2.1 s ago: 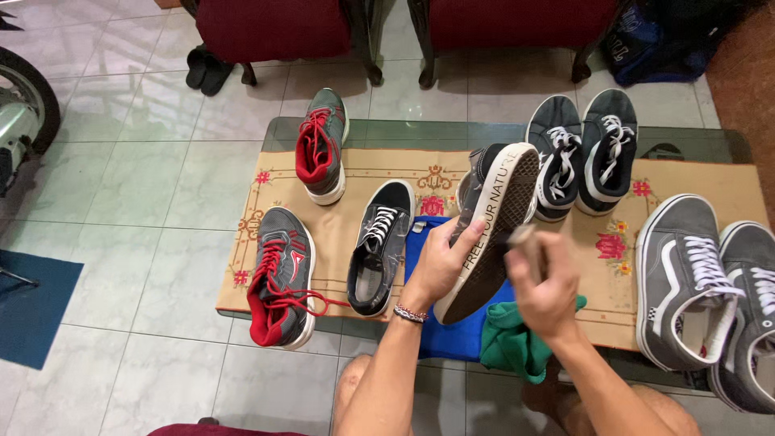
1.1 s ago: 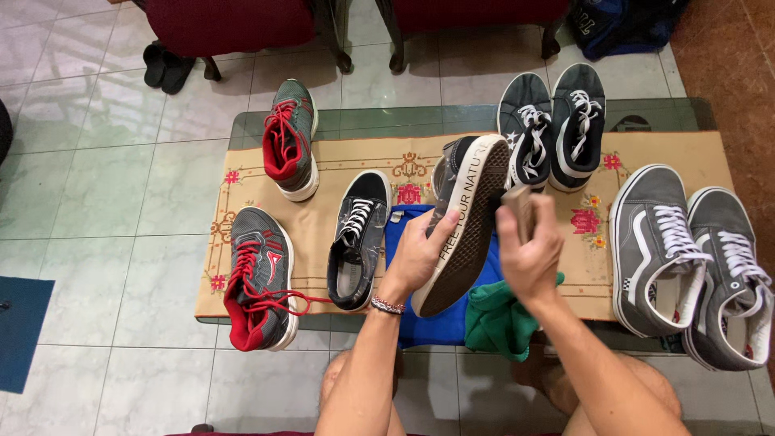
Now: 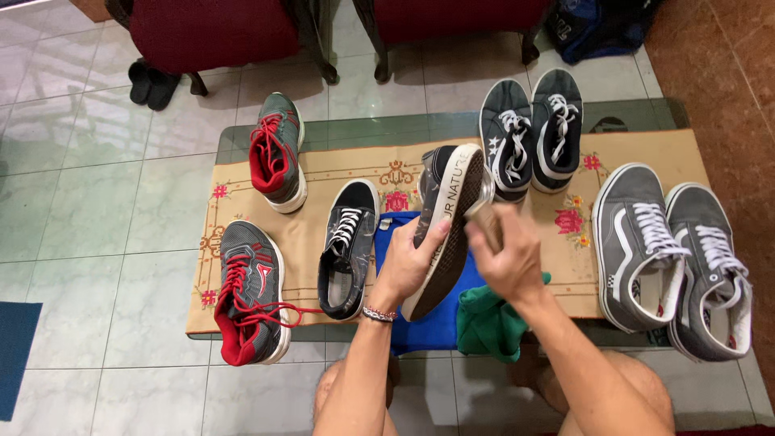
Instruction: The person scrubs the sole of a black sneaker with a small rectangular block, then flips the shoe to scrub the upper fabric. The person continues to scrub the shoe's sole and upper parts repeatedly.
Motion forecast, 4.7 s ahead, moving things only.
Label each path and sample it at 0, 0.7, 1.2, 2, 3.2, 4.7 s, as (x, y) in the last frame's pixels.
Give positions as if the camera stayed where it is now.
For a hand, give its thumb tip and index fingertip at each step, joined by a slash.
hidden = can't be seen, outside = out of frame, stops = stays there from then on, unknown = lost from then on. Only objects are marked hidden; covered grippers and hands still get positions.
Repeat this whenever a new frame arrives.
small wooden block brush: (483, 224) (473, 238) (494, 212) (469, 238) (476, 229) (493, 212)
right hand: (468, 227)/(484, 218) (456, 248)/(471, 226) (480, 219)/(496, 209) (456, 240)/(472, 223) (461, 235)/(474, 221) (484, 216)/(495, 207)

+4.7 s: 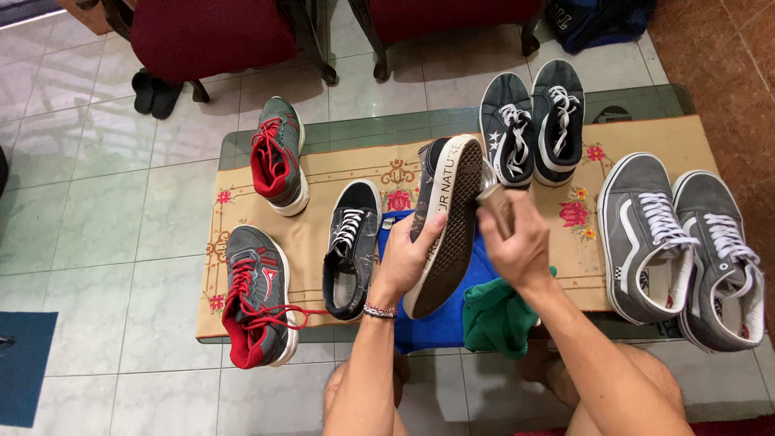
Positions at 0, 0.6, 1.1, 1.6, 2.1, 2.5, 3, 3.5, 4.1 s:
small wooden block brush: (495, 208) (479, 235) (503, 205) (482, 226) (510, 201) (505, 201) (485, 221) (505, 201) (496, 209)
right hand: (486, 213)/(497, 203) (460, 239)/(477, 223) (488, 208)/(503, 200) (467, 235)/(480, 219) (494, 201)/(512, 195) (494, 200)/(502, 198) (466, 226)/(486, 211) (494, 201)/(503, 195) (482, 210)/(492, 206)

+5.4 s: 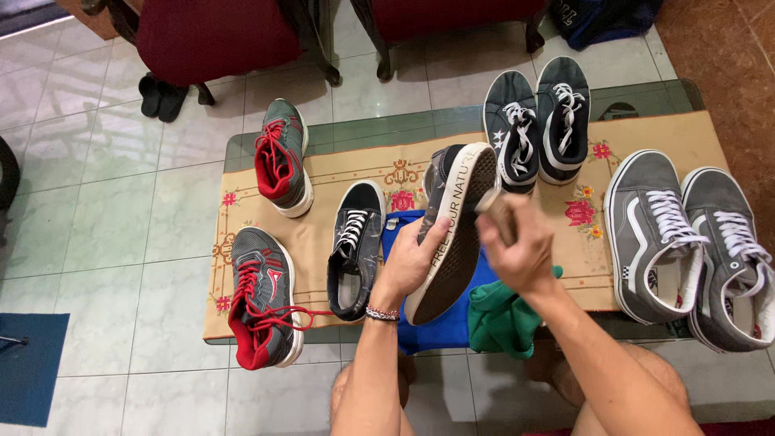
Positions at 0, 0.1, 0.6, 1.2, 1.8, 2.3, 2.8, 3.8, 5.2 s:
black sneaker with lettered white sole edge: (453, 230) (455, 233) (456, 238) (432, 216) (391, 206) (417, 211) (414, 200) (384, 196) (394, 198)
small wooden block brush: (496, 214) (518, 199) (495, 221) (487, 221) (460, 246) (449, 260) (473, 230) (466, 245) (453, 262)
left hand: (448, 219)/(440, 246) (451, 219)/(442, 247) (449, 218)/(442, 249) (415, 191)/(432, 220) (377, 200)/(398, 217) (405, 187)/(422, 197) (396, 181)/(414, 184) (356, 187)/(377, 191) (362, 190)/(386, 186)
right hand: (481, 219)/(497, 207) (503, 199)/(519, 195) (475, 227)/(492, 211) (473, 227)/(485, 209) (443, 252)/(457, 241) (434, 269)/(448, 249) (458, 237)/(476, 221) (452, 253)/(468, 240) (440, 271)/(450, 250)

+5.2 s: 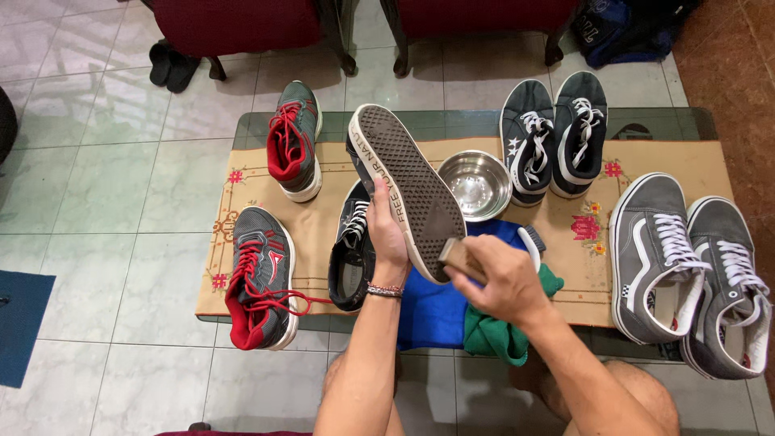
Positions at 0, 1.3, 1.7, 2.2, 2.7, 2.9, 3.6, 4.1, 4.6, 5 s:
black sneaker with lettered white sole edge: (408, 191) (415, 201) (432, 202) (425, 197) (435, 201) (438, 202) (442, 200) stops
small wooden block brush: (461, 260) (466, 255) (482, 252) (485, 240) (459, 267) (479, 245) (450, 265) (480, 236) stops
left hand: (377, 180)/(401, 178) (385, 183)/(410, 183) (404, 183)/(428, 186) (413, 172)/(424, 176) (415, 178)/(433, 183) (426, 173)/(442, 187) (427, 180)/(443, 191) (431, 179)/(447, 193) (437, 181)/(453, 196) (441, 180)/(456, 196)
right hand: (448, 268)/(460, 248) (451, 265)/(463, 245) (467, 260)/(478, 238) (468, 249)/(486, 231) (450, 280)/(457, 259) (463, 253)/(475, 232) (450, 282)/(446, 239) (472, 252)/(483, 209) (479, 244)/(490, 206) (474, 242)/(488, 208)

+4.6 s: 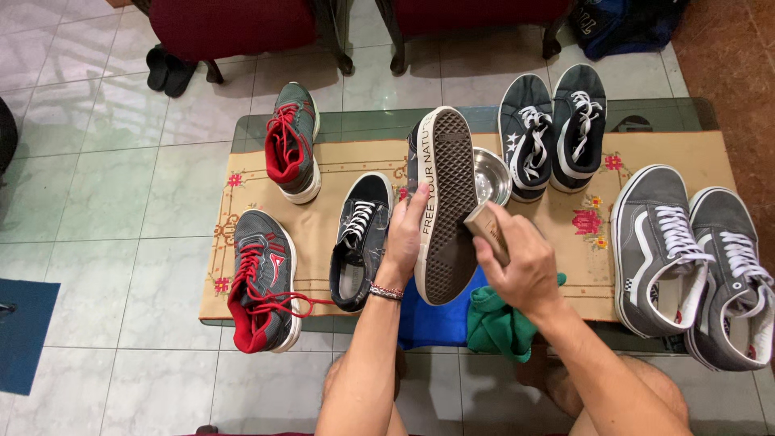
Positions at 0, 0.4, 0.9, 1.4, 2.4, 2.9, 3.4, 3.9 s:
small wooden block brush: (487, 230) (485, 233) (470, 251) (462, 262) (489, 226) (491, 226) (477, 243) (465, 256)
right hand: (478, 242)/(488, 203) (473, 239)/(486, 205) (455, 267)/(460, 227) (448, 274)/(450, 238) (477, 234)/(490, 202) (477, 230)/(490, 200) (463, 254)/(470, 225) (452, 268)/(459, 234)

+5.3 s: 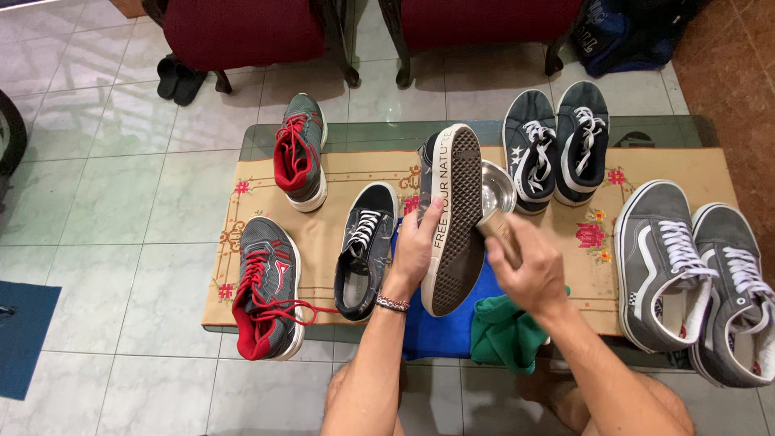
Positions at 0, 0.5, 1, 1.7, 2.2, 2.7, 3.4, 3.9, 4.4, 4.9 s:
small wooden block brush: (499, 236) (480, 258) (478, 256) (489, 248) (477, 262) (477, 253) (480, 256) (515, 232) (510, 230) (490, 250)
left hand: (447, 194)/(453, 224) (449, 198)/(453, 227) (447, 195)/(450, 227) (453, 196)/(452, 228) (451, 195)/(452, 227) (445, 200)/(446, 228) (454, 201)/(456, 229) (463, 196)/(471, 224) (455, 194)/(464, 223) (457, 199)/(459, 228)
right hand: (488, 244)/(501, 219) (469, 269)/(476, 239) (466, 266)/(474, 236) (476, 258)/(485, 230) (460, 274)/(465, 240) (464, 266)/(470, 232) (470, 267)/(476, 235) (509, 239)/(515, 213) (499, 232)/(510, 208) (474, 261)/(484, 230)

